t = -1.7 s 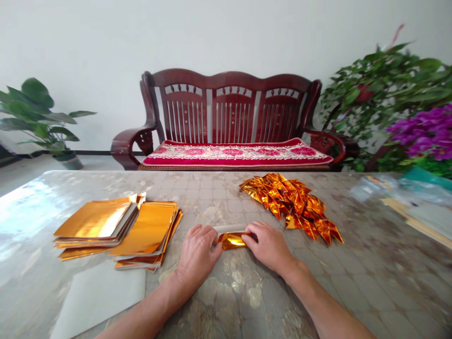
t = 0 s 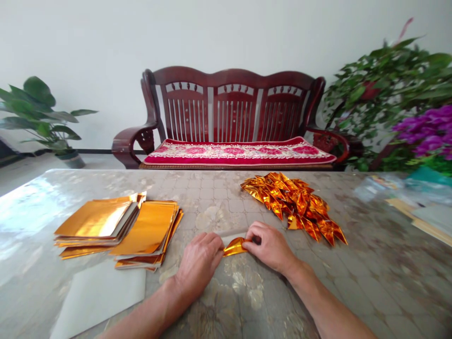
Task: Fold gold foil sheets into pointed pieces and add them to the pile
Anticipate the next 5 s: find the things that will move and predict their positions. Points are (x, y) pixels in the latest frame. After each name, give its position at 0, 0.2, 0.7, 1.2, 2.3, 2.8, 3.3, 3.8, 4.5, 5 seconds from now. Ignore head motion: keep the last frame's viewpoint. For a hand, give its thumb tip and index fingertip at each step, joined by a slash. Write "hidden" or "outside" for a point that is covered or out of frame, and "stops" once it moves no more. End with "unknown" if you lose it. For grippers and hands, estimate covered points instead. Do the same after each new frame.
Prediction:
left hand: (221, 249)/(223, 254) (219, 248)/(220, 251) (217, 245)/(214, 253) (217, 247)/(214, 251) (213, 243)/(213, 247) (212, 242)/(211, 246) (219, 249)/(222, 250) (223, 261)/(230, 244) (225, 265)/(229, 252) (234, 269)/(233, 247)
right hand: (245, 243)/(249, 245) (245, 241)/(248, 244) (246, 236)/(246, 241) (246, 237)/(248, 241) (246, 236)/(248, 240) (246, 236)/(248, 240) (246, 235)/(248, 240) (251, 234)/(251, 240) stops

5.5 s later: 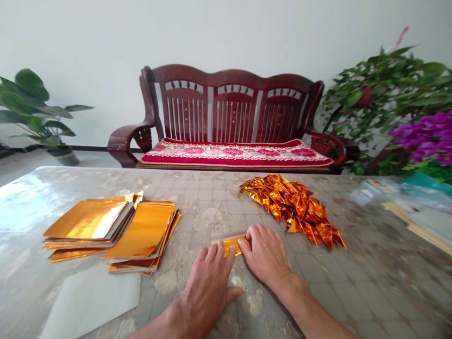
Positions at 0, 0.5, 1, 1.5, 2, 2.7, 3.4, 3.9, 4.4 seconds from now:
gold foil sheet: (232, 246) (231, 246) (232, 246) (227, 243) (225, 244) stops
left hand: (240, 291)/(235, 248) (236, 299)/(224, 253) (229, 297)/(223, 253) (234, 296)/(225, 251) (212, 259)/(216, 263) (219, 248)/(216, 255) (207, 243)/(214, 237) (213, 241)/(213, 243) (211, 241)/(212, 243)
right hand: (244, 239)/(249, 240) (243, 239)/(253, 235) (250, 235)/(255, 235) (234, 246)/(235, 251) (232, 251)/(234, 255) (235, 246)/(236, 254) (232, 245)/(235, 251) (229, 248)/(232, 250) (229, 242)/(231, 246)

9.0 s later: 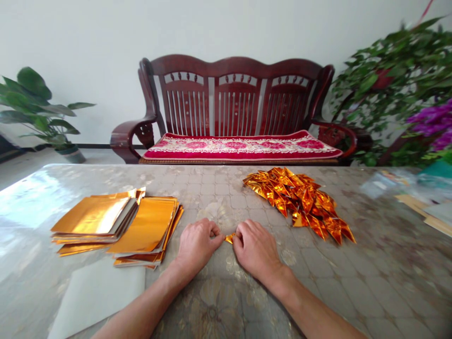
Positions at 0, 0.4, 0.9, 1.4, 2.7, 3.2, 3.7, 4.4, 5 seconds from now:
gold foil sheet: (230, 239) (230, 239) (231, 239) (234, 239) (241, 238) (241, 234) (234, 233) (238, 243) (239, 247)
left hand: (220, 234)/(216, 239) (220, 234)/(216, 239) (222, 234)/(224, 232) (227, 252)/(231, 253) (229, 257)/(240, 249) (232, 255)/(238, 247) (228, 255)/(233, 250) (237, 255)/(241, 247) (237, 261)/(237, 252)
right hand: (239, 235)/(240, 239) (240, 235)/(240, 237) (239, 236)/(239, 240) (243, 237)/(238, 239) (251, 245)/(245, 239) (248, 238)/(245, 235) (247, 228)/(246, 227) (242, 229)/(243, 230) (244, 231)/(243, 231)

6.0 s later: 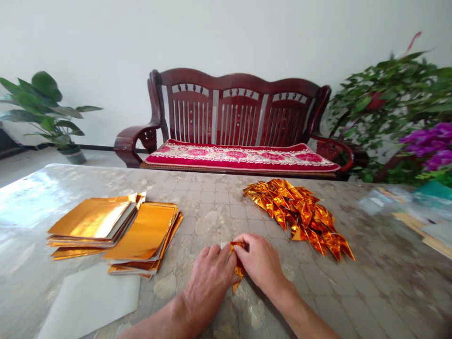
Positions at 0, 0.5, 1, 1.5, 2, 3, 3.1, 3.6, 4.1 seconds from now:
gold foil sheet: (238, 261) (237, 266) (236, 269) (236, 270) (236, 269) (236, 267) stops
left hand: (235, 276)/(235, 258) (235, 276)/(236, 259) (234, 272)/(234, 261) (234, 270)/(233, 263) (232, 268)/(231, 264) (234, 271)/(231, 253) (233, 273)/(230, 253) (234, 273)/(231, 252) (235, 273)/(231, 249)
right hand: (240, 244)/(234, 246) (239, 246)/(233, 249) (237, 248)/(231, 250) (236, 250)/(233, 255) (237, 251)/(233, 256) (238, 253)/(235, 259) (241, 253)/(233, 256) (250, 254)/(241, 251) (246, 254)/(239, 258)

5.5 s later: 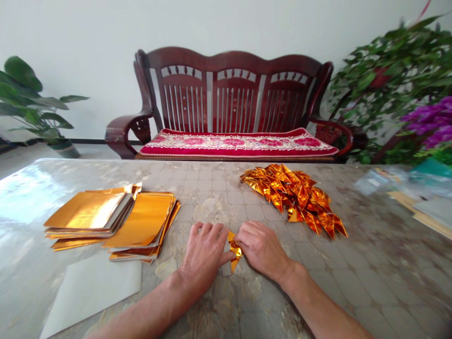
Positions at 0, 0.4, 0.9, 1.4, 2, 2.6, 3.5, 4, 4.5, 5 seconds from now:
gold foil sheet: (234, 249) (235, 250) (236, 250) (237, 247) (237, 248) (236, 240) (231, 239) stops
left hand: (233, 255)/(228, 234) (232, 254)/(228, 235) (234, 252)/(231, 236) (231, 254)/(234, 251) (231, 253)/(235, 248) (230, 247)/(237, 237) (221, 266)/(229, 247) (226, 268)/(235, 250) (225, 240)/(227, 247) (223, 237)/(225, 225)
right hand: (237, 238)/(242, 246) (241, 240)/(240, 248) (244, 240)/(241, 248) (246, 240)/(239, 245) (250, 238)/(245, 248) (251, 237)/(236, 242) (246, 242)/(241, 247) (249, 244)/(244, 249) (244, 236)/(234, 220) (243, 236)/(234, 222)

